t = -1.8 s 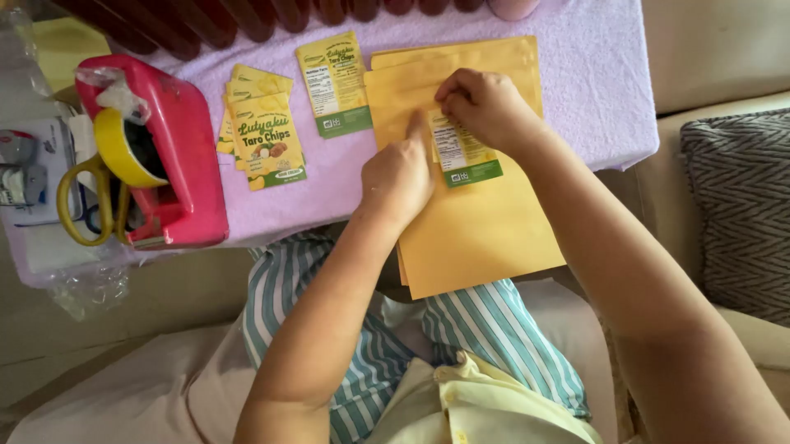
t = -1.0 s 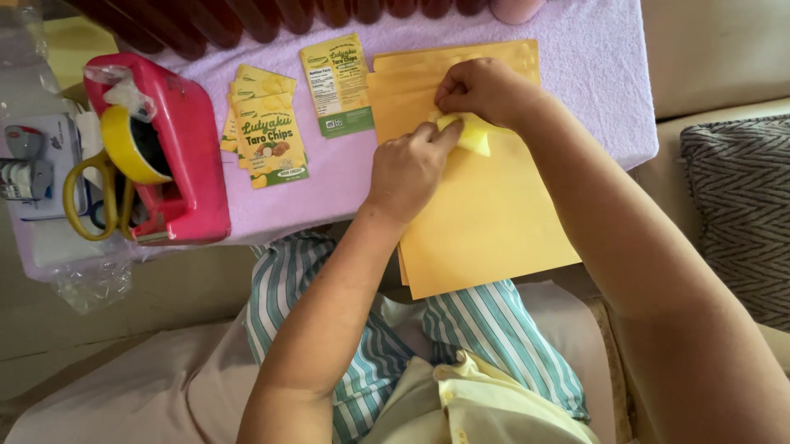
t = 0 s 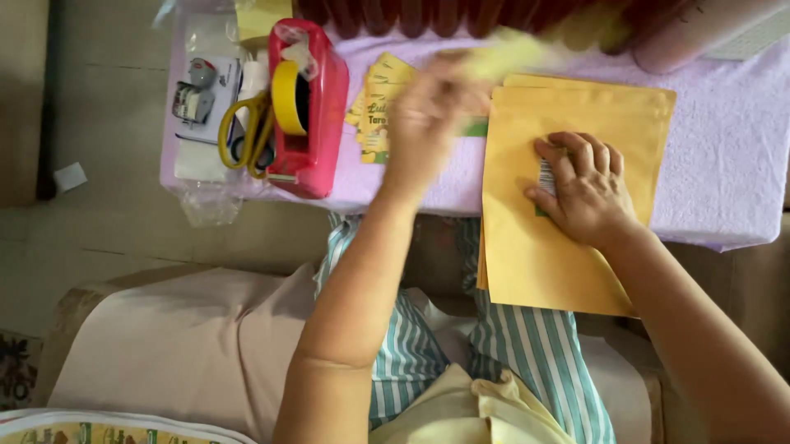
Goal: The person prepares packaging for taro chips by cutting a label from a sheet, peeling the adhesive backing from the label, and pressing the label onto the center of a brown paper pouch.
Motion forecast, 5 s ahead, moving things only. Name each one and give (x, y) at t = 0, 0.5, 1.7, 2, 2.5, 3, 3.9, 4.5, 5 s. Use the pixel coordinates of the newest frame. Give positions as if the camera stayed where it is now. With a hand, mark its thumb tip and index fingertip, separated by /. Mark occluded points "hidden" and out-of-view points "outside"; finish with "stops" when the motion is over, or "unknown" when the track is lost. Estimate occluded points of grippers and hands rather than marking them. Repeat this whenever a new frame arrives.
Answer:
nutrition facts label: (547, 183) (547, 179) (594, 177) hidden hidden hidden hidden hidden hidden
yellow backing paper: (506, 57) (205, 39) hidden hidden hidden hidden hidden hidden hidden
labeled brown paper pouch: (571, 197) (571, 197) (615, 192) (730, 218) (748, 207) (742, 182) (756, 178) stops
stack of plain brown pouches: hidden hidden hidden (638, 207) (638, 207) (638, 207) (604, 199) (597, 197) (568, 193)
left hand: (472, 90)/(475, 75) (198, 76)/(199, 64) (495, 122)/(506, 107) (486, 108)/(495, 97) (485, 107)/(497, 97) (498, 123)/(508, 112) (480, 137)/(489, 123) (447, 94)/(444, 76) (390, 93)/(376, 57)
right hand: (527, 192)/(540, 143) (525, 194)/(541, 142) (554, 294)/(547, 277) outside (783, 309)/(789, 307) (762, 272)/(766, 275) (681, 279)/(652, 273) (631, 287)/(659, 258) (618, 285)/(640, 250)

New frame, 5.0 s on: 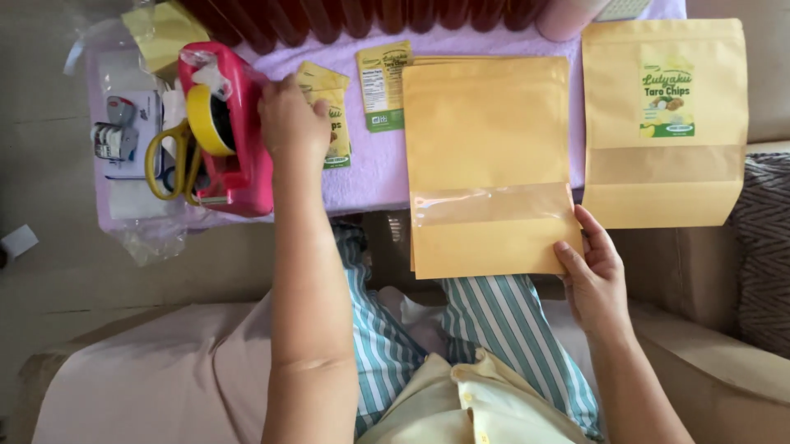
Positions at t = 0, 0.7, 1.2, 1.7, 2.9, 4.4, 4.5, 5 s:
Taro Chips front label: (331, 131) (333, 125) (334, 117) (331, 118) (471, 163) (420, 154) (424, 156) (439, 134)
yellow-handled scissors: (180, 148) (180, 148) (180, 148) (180, 148) (180, 148) (152, 166) (123, 189) (343, 216)
left hand: (316, 101)/(296, 69) (328, 115)/(290, 69) (323, 115)/(296, 65) (307, 109)/(289, 64) (454, 128)/(451, 123) (152, 191)/(135, 167) (125, 214)/(104, 180) (383, 221)/(358, 187)
right hand: (562, 246)/(577, 210) (568, 237)/(584, 199) (592, 224)/(614, 193) (598, 215)/(624, 185) (480, 138)/(491, 144) (402, 163)/(401, 162) (405, 166)/(403, 165) (414, 148)/(419, 151)

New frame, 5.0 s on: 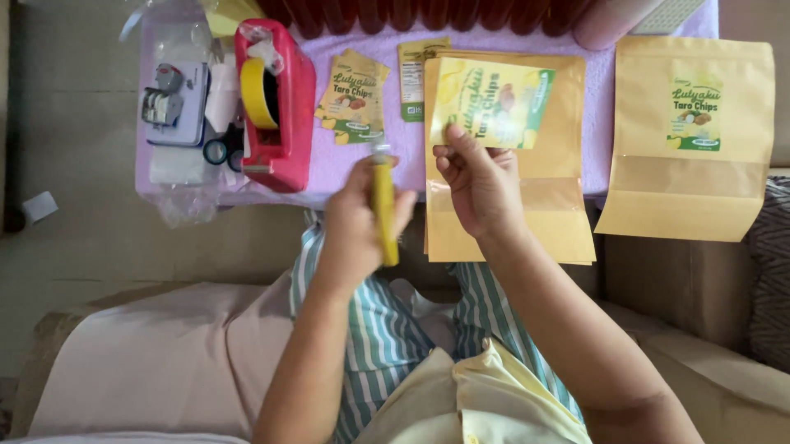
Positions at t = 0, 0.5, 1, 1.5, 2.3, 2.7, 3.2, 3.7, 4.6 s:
Taro Chips front label: (491, 105) (514, 79) (512, 83) (510, 84) (508, 89) (505, 89) (501, 92) (502, 93) (484, 104)
yellow-handled scissors: (383, 185) (432, 164) (432, 162) (430, 163) (429, 166) (429, 165) (429, 162) (429, 159) (424, 150)
left hand: (417, 196)/(397, 160) (439, 196)/(419, 137) (437, 191)/(420, 141) (439, 191)/(420, 145) (441, 197)/(426, 158) (445, 194)/(425, 155) (444, 191)/(425, 154) (447, 188)/(425, 154) (441, 178)/(417, 140)
right hand: (452, 130)/(456, 134) (471, 104)/(467, 109) (468, 110)/(464, 113) (466, 112)/(463, 115) (463, 113)/(461, 116) (461, 115)/(460, 118) (455, 117)/(456, 119) (454, 117)/(453, 120) (439, 127)/(441, 126)

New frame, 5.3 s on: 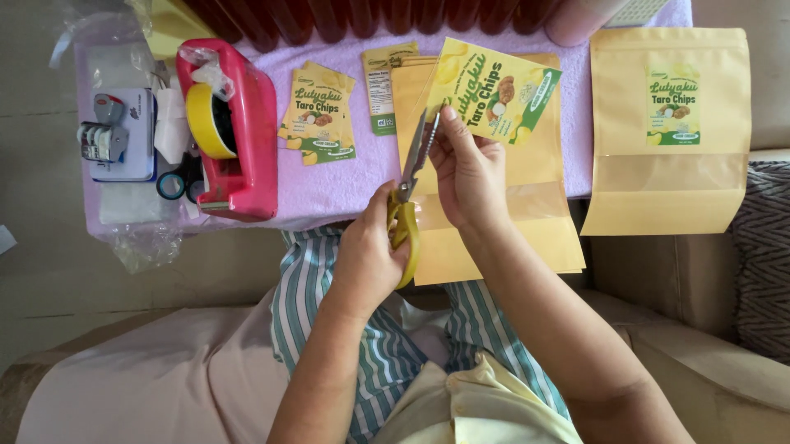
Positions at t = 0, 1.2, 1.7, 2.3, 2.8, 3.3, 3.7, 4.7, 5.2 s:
Taro Chips front label: (492, 92) (453, 124) (440, 124) (417, 157) (444, 123) (469, 83) (468, 88) stops
yellow-handled scissors: (405, 200) (392, 171) (361, 160) (327, 141) (335, 149) (392, 178) stops
left hand: (412, 230)/(393, 184) (415, 198)/(388, 163) (391, 187)/(361, 156) (362, 164)/(318, 129) (378, 171)/(336, 129) (408, 211)/(373, 151) (406, 211)/(375, 150) stops
right hand: (447, 110)/(442, 116) (407, 148)/(412, 140) (403, 154)/(408, 143) (453, 158)/(444, 129) (407, 148)/(408, 144) (421, 106)/(416, 113) (421, 111)/(415, 119) stops

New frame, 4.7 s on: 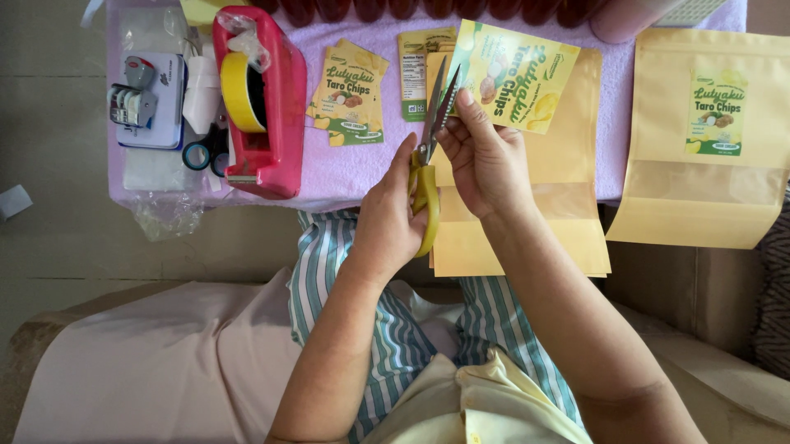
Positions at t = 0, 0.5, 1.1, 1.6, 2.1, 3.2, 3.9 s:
Taro Chips front label: (512, 78) (512, 79) (510, 79) (502, 85) (503, 86) (493, 98) (486, 99)
yellow-handled scissors: (425, 163) (423, 162) (425, 160) (425, 159) (425, 159) (423, 155) (395, 143)
left hand: (435, 197)/(412, 138) (436, 196)/(413, 140) (438, 196)/(418, 142) (441, 192)/(417, 141) (439, 191)/(419, 142) (447, 188)/(420, 136) (428, 175)/(399, 130)
right hand: (463, 105)/(460, 108) (461, 103)/(457, 108) (460, 101)/(458, 106) (453, 108)/(453, 110) (452, 105)/(454, 106) (437, 114)/(441, 107) (441, 118)/(443, 117)

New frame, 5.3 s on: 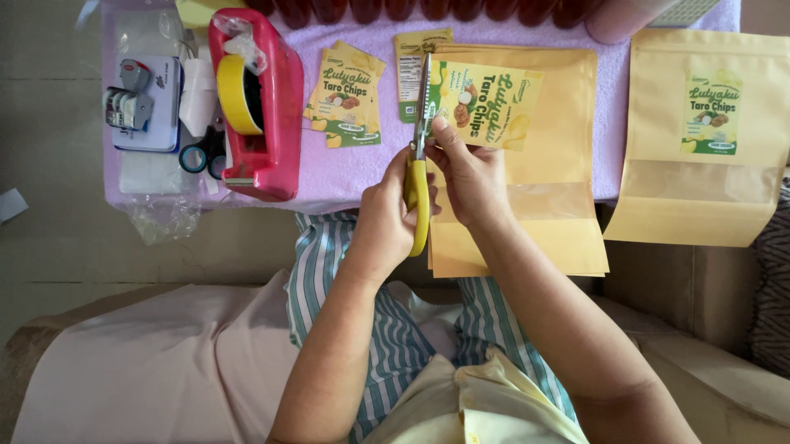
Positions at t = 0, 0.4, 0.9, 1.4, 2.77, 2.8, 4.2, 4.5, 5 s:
Taro Chips front label: (484, 105) (497, 109) (489, 164) (493, 179) (547, 172) (547, 172) (549, 167) (549, 173) (548, 174)
yellow-handled scissors: (418, 157) (261, 143) (206, 116) (197, 134) stops
left hand: (438, 191)/(417, 147) (309, 161)/(242, 134) (214, 139)/(183, 110) (239, 119)/(237, 95) (519, 142)/(521, 144) (518, 142)/(520, 145) (514, 135)/(519, 139) (517, 142)/(522, 145) (515, 144)/(514, 147)
right hand: (433, 120)/(440, 111) (454, 135)/(469, 120) (490, 152)/(502, 135) (500, 152)/(506, 135) (521, 141)/(535, 136) (520, 141)/(534, 136) (522, 140)/(533, 137) (516, 147)/(530, 141) (516, 146)/(529, 141)

